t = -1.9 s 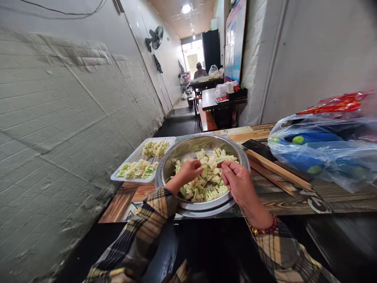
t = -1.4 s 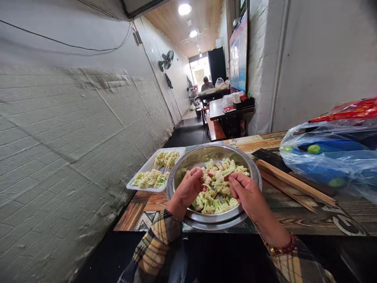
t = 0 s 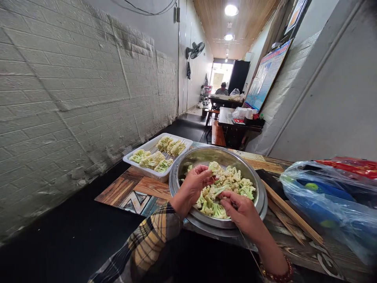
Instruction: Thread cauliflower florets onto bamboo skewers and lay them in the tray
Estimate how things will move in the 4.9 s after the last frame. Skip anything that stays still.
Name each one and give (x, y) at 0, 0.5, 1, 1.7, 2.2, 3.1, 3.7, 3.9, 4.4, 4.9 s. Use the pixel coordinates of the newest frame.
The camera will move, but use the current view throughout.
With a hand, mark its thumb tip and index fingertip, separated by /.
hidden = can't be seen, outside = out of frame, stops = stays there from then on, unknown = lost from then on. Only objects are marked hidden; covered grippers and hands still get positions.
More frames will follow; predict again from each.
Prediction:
small cauliflower floret: (212, 178) (212, 177) (209, 175) (210, 175) (209, 178) (211, 183) (213, 185) (217, 187) (215, 183) (217, 183)
left hand: (215, 171)/(209, 171) (213, 170)/(207, 172) (209, 168)/(204, 171) (210, 170)/(204, 172) (211, 172)/(205, 174) (214, 178)/(209, 180) (218, 184)/(212, 186) (219, 185)/(215, 187) (218, 178)/(217, 184) (220, 176)/(219, 175)
right hand: (223, 200)/(220, 202) (225, 198)/(220, 201) (224, 200)/(218, 201) (224, 199)/(217, 199) (225, 199)/(219, 197) (225, 199)/(220, 197) (227, 201)/(221, 199) (228, 200)/(222, 198) (222, 198)/(217, 201) (225, 197)/(217, 195)

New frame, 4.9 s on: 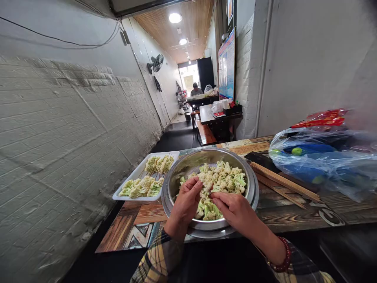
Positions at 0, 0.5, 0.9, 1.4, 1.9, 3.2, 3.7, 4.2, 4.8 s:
bamboo skewer with cauliflower: (211, 197) (214, 196) (216, 195) (229, 180) (234, 180) (230, 186) (219, 197) (214, 205) (214, 205)
small cauliflower floret: (203, 189) (205, 189) (210, 193) (222, 181) (227, 178) (223, 184) (212, 194) (207, 201) (207, 201)
pale cauliflower floret: hidden hidden hidden hidden (217, 178) (199, 189) (193, 186) (186, 187) (185, 187)
left hand: (203, 182)/(203, 180) (204, 181)/(206, 184) (209, 183)/(210, 187) (205, 177)/(208, 177) (216, 186)/(222, 183) (200, 186)/(197, 186) (194, 188)/(191, 181) (187, 186)/(184, 182) (185, 186)/(182, 182)
right hand: (215, 200)/(208, 200) (218, 197)/(214, 204) (218, 194)/(219, 206) (232, 180)/(234, 192) (237, 181)/(237, 193) (232, 186)/(233, 196) (217, 200)/(225, 214) (215, 205)/(226, 220) (214, 206)/(225, 219)

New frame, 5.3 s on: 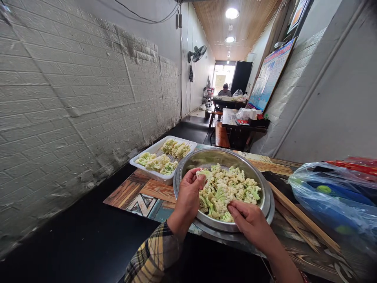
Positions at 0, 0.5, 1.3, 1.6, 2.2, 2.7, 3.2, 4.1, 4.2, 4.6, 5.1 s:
pale cauliflower floret: (203, 175) (205, 176) (205, 182) (204, 181) (207, 181) (209, 184) (208, 183) (207, 183) stops
left hand: (206, 175)/(201, 171) (208, 177)/(204, 172) (209, 177)/(207, 181) (209, 179)/(206, 183) (213, 180)/(209, 186) (215, 181)/(213, 186) (213, 181)/(211, 186) (212, 181)/(210, 185) (212, 182)/(211, 183) (213, 181)/(211, 185) (212, 179)/(209, 183)
right hand: (229, 206)/(238, 222) (229, 206)/(239, 222) (230, 209)/(234, 223) (230, 209)/(234, 224) (231, 208)/(237, 225) (231, 207)/(236, 224) (231, 207)/(234, 223) (230, 208)/(233, 223) (230, 208)/(235, 223) (230, 207)/(235, 224) (228, 208)/(223, 212)

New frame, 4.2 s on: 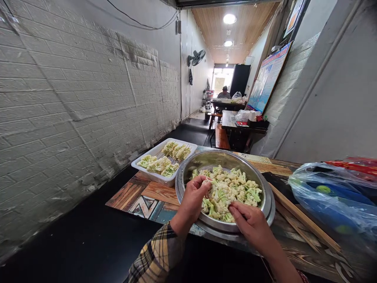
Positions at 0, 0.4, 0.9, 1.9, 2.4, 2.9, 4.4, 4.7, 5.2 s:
bamboo skewer with cauliflower: (229, 206) (228, 206) (224, 205) (223, 203) (224, 202) (231, 197) (235, 200) stops
pale cauliflower floret: (207, 183) (207, 183) (205, 182) (208, 180) (210, 180) (225, 191) (233, 196) (233, 196) (229, 192)
left hand: (212, 183)/(211, 184) (213, 182)/(212, 186) (212, 179)/(210, 184) (215, 180)/(211, 184) (218, 179)/(215, 181) (229, 186)/(227, 188) (236, 194)/(235, 196) (234, 193)/(233, 194) (230, 186)/(228, 187)
right hand: (230, 207)/(235, 222) (230, 206)/(235, 223) (228, 208)/(223, 212) (227, 206)/(223, 214) (228, 203)/(224, 212) (233, 200)/(228, 204) (238, 203)/(233, 210) stops

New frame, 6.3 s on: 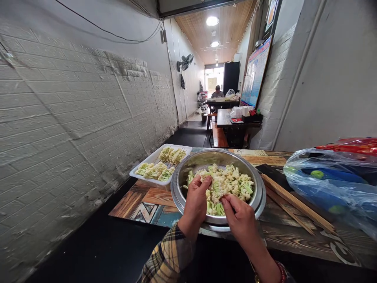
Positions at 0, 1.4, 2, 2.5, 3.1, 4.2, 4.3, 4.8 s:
bamboo skewer with cauliflower: (221, 197) (232, 188) (241, 186) (240, 186) (240, 187) (229, 193) stops
pale cauliflower floret: (213, 184) (221, 177) (233, 176) (233, 177) (231, 177) (219, 183) stops
cauliflower floret: hidden hidden hidden (212, 184) (211, 181) (208, 168) stops
left hand: (212, 177)/(212, 177) (206, 171)/(208, 169) (209, 185)/(215, 188) (210, 188)/(210, 191) (208, 185)/(210, 186) (208, 169)/(207, 167) stops
right hand: (224, 199)/(220, 205) (233, 190)/(231, 196) (242, 187)/(240, 195) (243, 188)/(239, 193) (243, 188)/(242, 200) (229, 195)/(233, 208) stops

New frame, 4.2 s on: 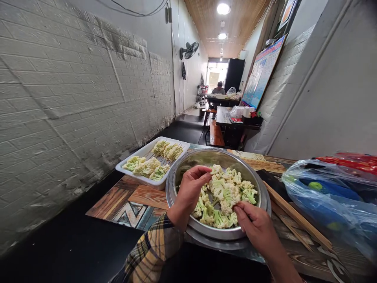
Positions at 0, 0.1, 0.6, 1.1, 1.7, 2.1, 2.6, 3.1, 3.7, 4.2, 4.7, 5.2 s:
cauliflower floret: (213, 173) (213, 173) (214, 173) (214, 174) (216, 175) stops
left hand: (213, 175)/(212, 172) (212, 175)/(212, 173) (213, 175)/(213, 173) (215, 175)/(213, 175) (216, 177)/(215, 177) (217, 179)/(218, 180) (216, 174)/(221, 176) (217, 175)/(216, 182) (216, 174)/(217, 180) (206, 168)/(214, 173) (207, 170)/(214, 173) (218, 178)/(215, 181)
right hand: (235, 208)/(238, 223) (235, 208)/(238, 224) (236, 208)/(238, 223) (237, 208)/(238, 222) (237, 208)/(238, 223) (237, 208)/(239, 222) (237, 206)/(235, 218) (232, 210)/(225, 205) (234, 207)/(227, 206) (236, 206)/(228, 203) (235, 207)/(227, 204) (234, 208)/(226, 206)

